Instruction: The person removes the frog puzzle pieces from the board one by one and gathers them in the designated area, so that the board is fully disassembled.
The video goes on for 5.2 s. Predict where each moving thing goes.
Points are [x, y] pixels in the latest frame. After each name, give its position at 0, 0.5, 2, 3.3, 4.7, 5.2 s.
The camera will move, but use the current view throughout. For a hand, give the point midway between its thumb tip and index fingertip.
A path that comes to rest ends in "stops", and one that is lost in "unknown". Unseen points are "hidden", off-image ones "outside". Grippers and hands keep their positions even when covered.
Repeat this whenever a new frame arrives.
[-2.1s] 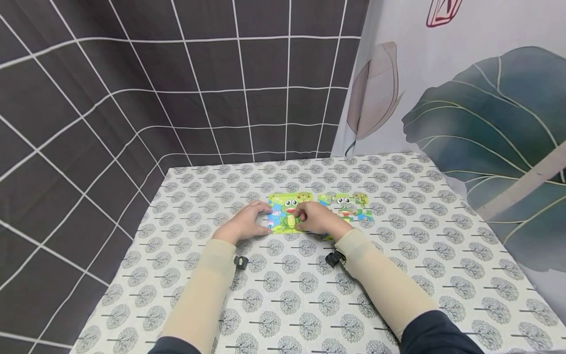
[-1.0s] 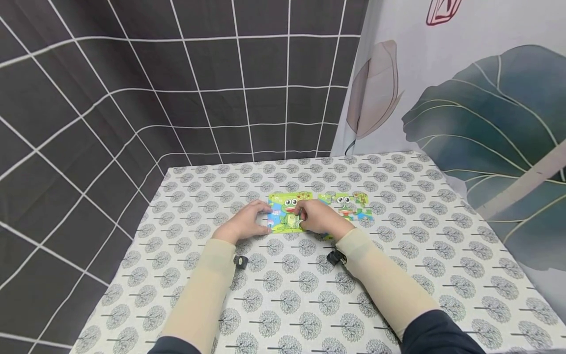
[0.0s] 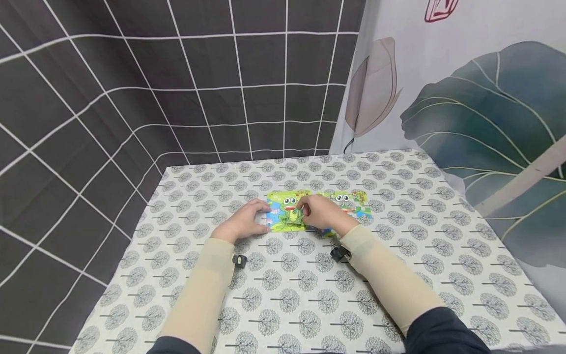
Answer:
green frog belly puzzle piece: [294, 217] [305, 215] [348, 225] [349, 228] [348, 232] [348, 232]
right hand: [305, 215] [317, 216] [359, 227] [361, 231] [337, 220] [315, 218]

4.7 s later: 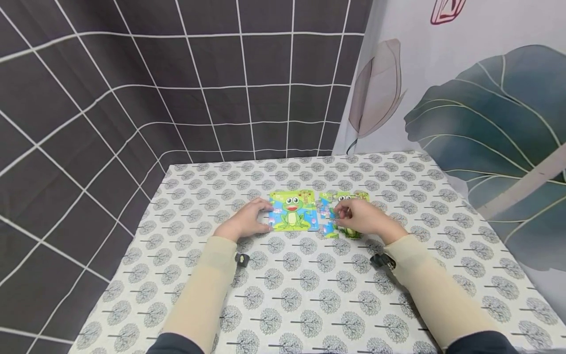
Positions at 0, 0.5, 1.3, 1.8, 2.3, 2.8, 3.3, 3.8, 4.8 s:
blue and green corner puzzle piece: [310, 225] [310, 225] [306, 224] [306, 223] [307, 224] [306, 222] [305, 220] [307, 218] [325, 216]
right hand: [339, 220] [318, 218] [313, 222] [312, 222] [313, 222] [313, 221] [313, 218] [316, 215] [336, 213]

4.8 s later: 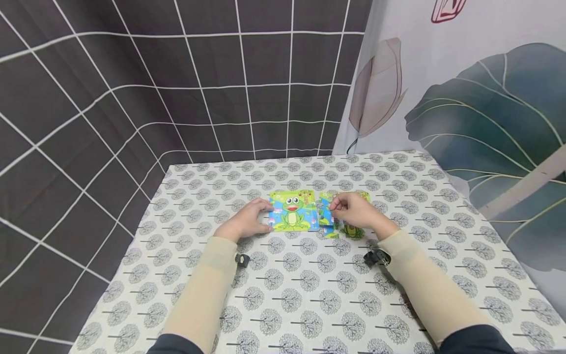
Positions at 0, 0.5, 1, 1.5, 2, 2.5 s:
blue and green corner puzzle piece: [325, 216] [345, 220] [363, 223] [371, 229] stops
right hand: [336, 214] [356, 215] [374, 221] [384, 227] stops

